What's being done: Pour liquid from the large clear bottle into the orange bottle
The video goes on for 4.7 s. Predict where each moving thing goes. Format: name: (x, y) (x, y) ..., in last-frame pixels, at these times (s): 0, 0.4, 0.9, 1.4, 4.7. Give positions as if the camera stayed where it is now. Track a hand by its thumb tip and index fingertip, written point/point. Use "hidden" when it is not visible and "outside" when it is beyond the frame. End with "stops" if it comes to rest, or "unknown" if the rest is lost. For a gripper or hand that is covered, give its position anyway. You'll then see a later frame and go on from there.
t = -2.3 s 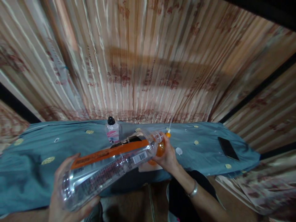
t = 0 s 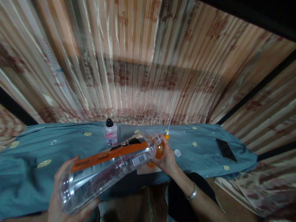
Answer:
left hand: (94, 193)/(72, 161) (94, 193)/(72, 161) (97, 189)/(76, 159) (97, 188)/(75, 158) (103, 188)/(80, 157)

